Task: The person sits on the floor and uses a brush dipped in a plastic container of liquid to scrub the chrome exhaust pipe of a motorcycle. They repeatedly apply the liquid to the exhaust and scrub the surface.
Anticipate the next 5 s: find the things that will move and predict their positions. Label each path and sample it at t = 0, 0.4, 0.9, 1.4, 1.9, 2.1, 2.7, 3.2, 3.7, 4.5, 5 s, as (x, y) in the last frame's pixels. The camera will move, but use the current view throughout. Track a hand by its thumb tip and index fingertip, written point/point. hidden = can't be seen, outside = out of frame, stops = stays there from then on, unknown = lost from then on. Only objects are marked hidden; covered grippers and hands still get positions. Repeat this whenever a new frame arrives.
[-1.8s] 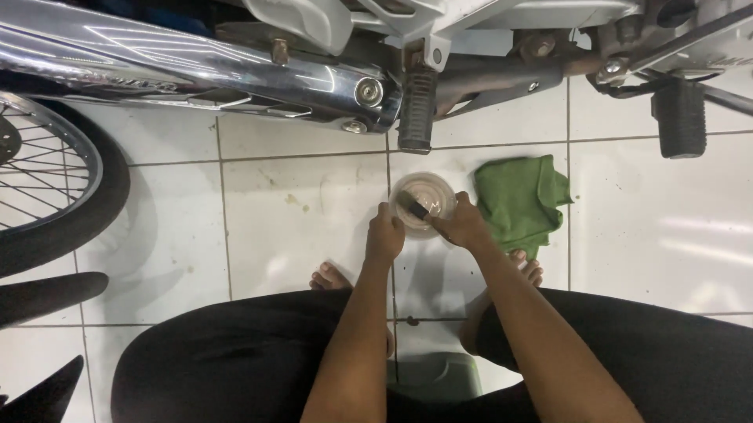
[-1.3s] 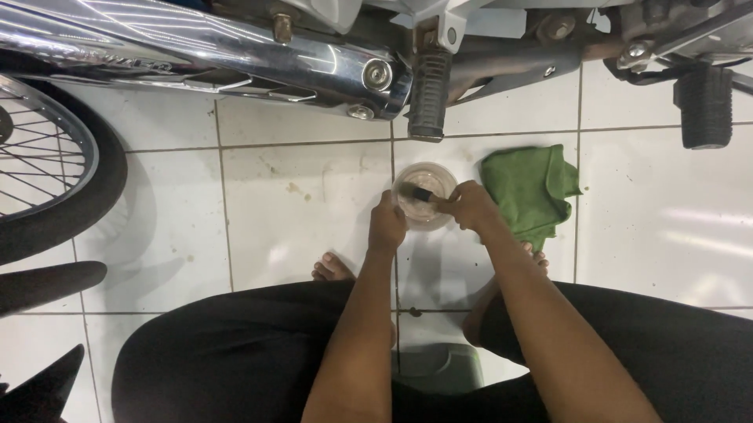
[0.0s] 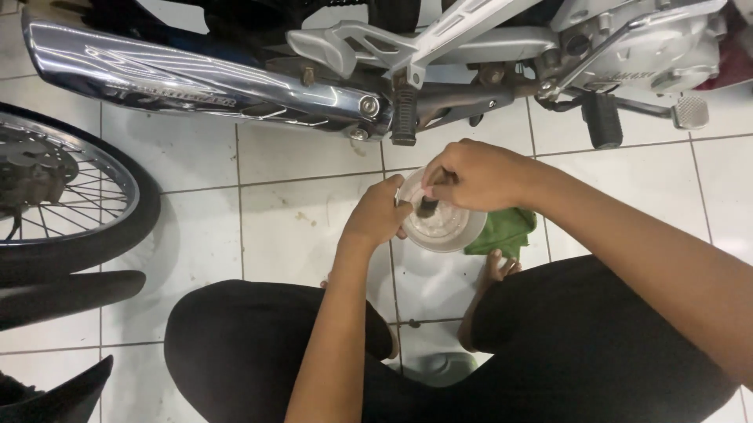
clear round plastic container: (441, 214) (433, 211) (439, 200) (466, 207) (446, 207) (449, 205) (452, 216) (443, 217) (436, 222) (451, 218) (443, 210)
wooden-handled paintbrush: (434, 193) (461, 193) (457, 208) (485, 176) (502, 190) (484, 196) (480, 183) (476, 176) (464, 194) (475, 165) (458, 187)
left hand: (409, 204)/(407, 187) (388, 208)/(392, 191) (389, 196)/(395, 182) (414, 200)/(434, 177) (392, 206)/(397, 186) (397, 204)/(403, 193) (396, 211)/(415, 189) (387, 212)/(403, 189) (378, 219)/(394, 202) (396, 220)/(407, 195) (388, 216)/(394, 192)
right hand: (431, 189)/(430, 198) (468, 197)/(447, 193) (468, 209)/(441, 207) (495, 191)/(474, 175) (510, 202)/(485, 192) (498, 199)/(478, 200) (496, 205)/(468, 180) (493, 188)/(477, 173) (479, 222)/(461, 189) (494, 148)/(475, 160) (471, 217)/(452, 189)

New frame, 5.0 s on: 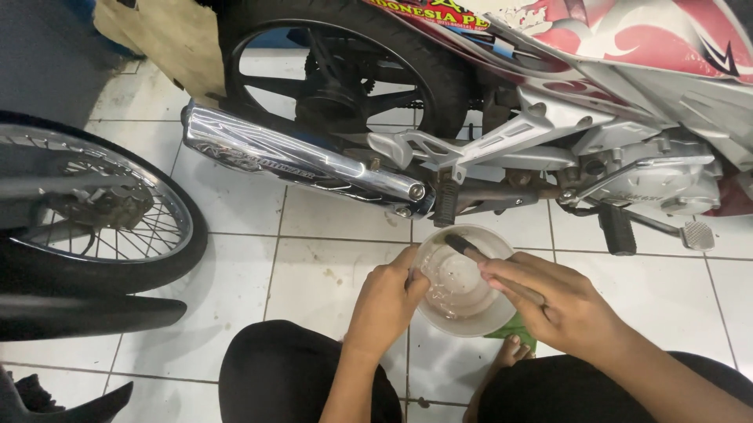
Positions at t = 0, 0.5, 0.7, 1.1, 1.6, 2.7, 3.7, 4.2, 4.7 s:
clear round plastic container: (467, 281) (470, 281) (471, 282) (469, 283) (433, 276) (330, 280) stops
wooden-handled paintbrush: (488, 264) (499, 241) (496, 241) (492, 253) (488, 219) (292, 94) (273, 96) (237, 87) (239, 104)
left hand: (419, 280)/(425, 258) (419, 284)/(429, 251) (418, 285)/(431, 254) (421, 278)/(427, 257) (382, 274)/(382, 281) (283, 286)/(277, 293) (285, 289)/(275, 299) stops
right hand: (497, 292)/(483, 266) (518, 233)/(501, 239) (518, 230)/(497, 241) (506, 274)/(487, 254) (511, 210)/(491, 221) (299, 80)/(294, 89) (277, 89)/(272, 111) (253, 71)/(240, 87) (231, 100)/(234, 109)

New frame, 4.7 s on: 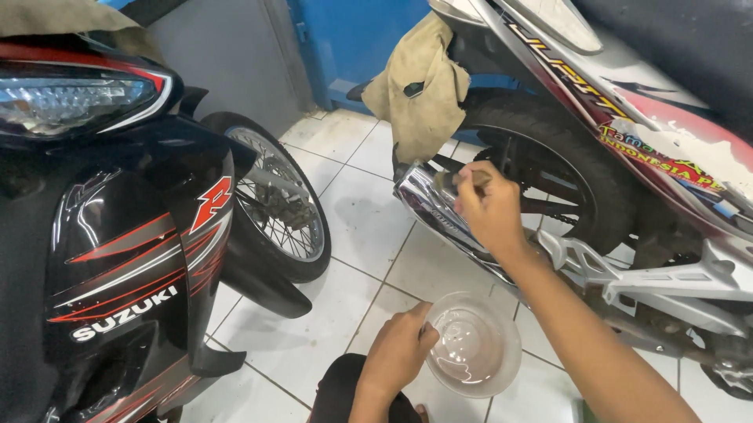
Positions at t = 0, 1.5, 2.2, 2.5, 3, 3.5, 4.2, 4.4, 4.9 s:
wooden-handled paintbrush: (465, 180) (462, 193) (442, 179) (455, 190) (476, 199) (448, 194) (476, 212) (481, 210) (437, 196)
right hand: (463, 176)/(457, 182) (471, 190)/(463, 194) (450, 175)/(439, 180) (469, 187)/(458, 191) (480, 195)/(474, 202) (448, 194)/(441, 193) (487, 209)/(480, 213) (487, 208)/(481, 212) (439, 194)/(434, 193)

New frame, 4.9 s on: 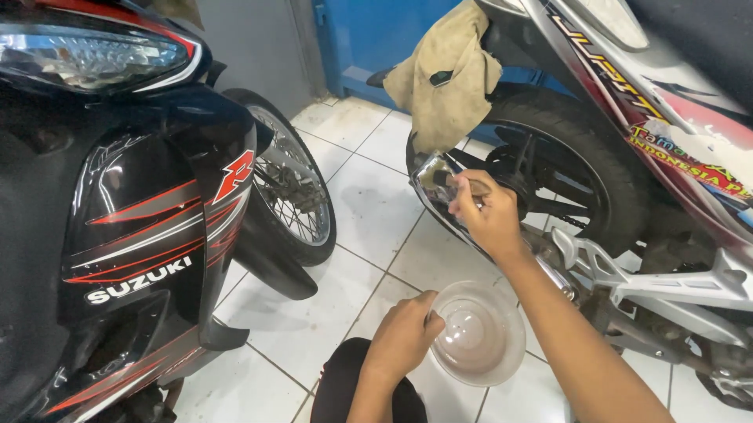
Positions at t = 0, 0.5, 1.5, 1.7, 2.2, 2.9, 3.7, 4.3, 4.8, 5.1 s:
wooden-handled paintbrush: (459, 184) (461, 205) (443, 194) (458, 207) (455, 209) (481, 207) (497, 178) (541, 212) (507, 196) (499, 190)
right hand: (461, 183)/(455, 182) (470, 213)/(461, 206) (449, 209)/(443, 198) (463, 219)/(458, 208) (456, 218)/(452, 211) (491, 214)/(483, 209) (513, 177)/(501, 177) (554, 206)/(541, 211) (522, 193)/(507, 198) (520, 186)/(500, 195)

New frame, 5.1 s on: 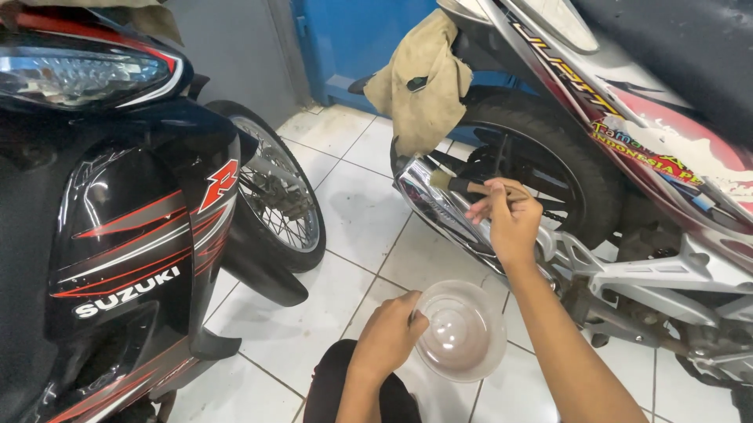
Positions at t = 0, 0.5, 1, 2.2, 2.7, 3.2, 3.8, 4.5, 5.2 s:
wooden-handled paintbrush: (476, 188) (507, 217) (494, 206) (524, 223) (510, 204) (527, 225) (524, 224) (513, 226) (522, 232)
right hand: (496, 183)/(478, 192) (523, 213)/(505, 225) (507, 204)/(492, 216) (539, 219)/(522, 233) (527, 196)/(513, 205) (545, 220)/(524, 231) (532, 216)/(518, 236) (530, 221)/(510, 232) (530, 228)/(512, 242)

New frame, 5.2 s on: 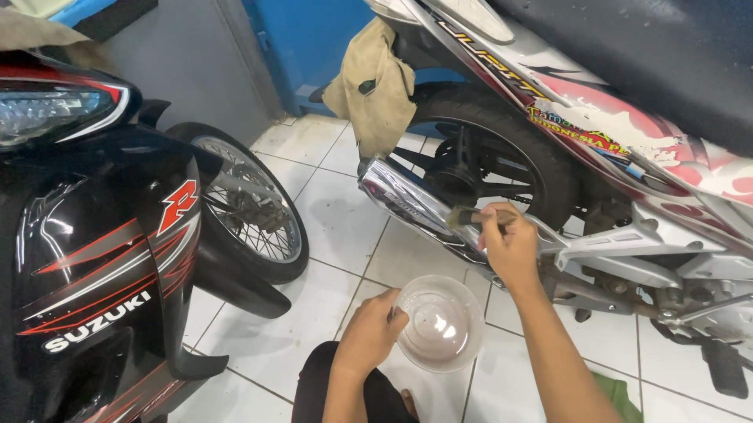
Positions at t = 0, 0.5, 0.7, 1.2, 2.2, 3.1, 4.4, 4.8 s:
wooden-handled paintbrush: (482, 217) (467, 203) (468, 209) (487, 230) (488, 239) (493, 265) (531, 270) (506, 268)
left hand: (398, 315)/(386, 321) (396, 315)/(383, 319) (395, 315)/(382, 320) (397, 316)/(383, 321) (405, 317)/(404, 326) (409, 318)/(412, 327) (408, 319)/(409, 329) (409, 319)/(406, 329)
right hand: (488, 212)/(475, 227) (483, 200)/(465, 214) (482, 204)/(469, 211) (498, 225)/(488, 243) (500, 246)/(491, 244) (499, 273)/(495, 269) (534, 267)/(528, 269) (516, 271)/(506, 267)

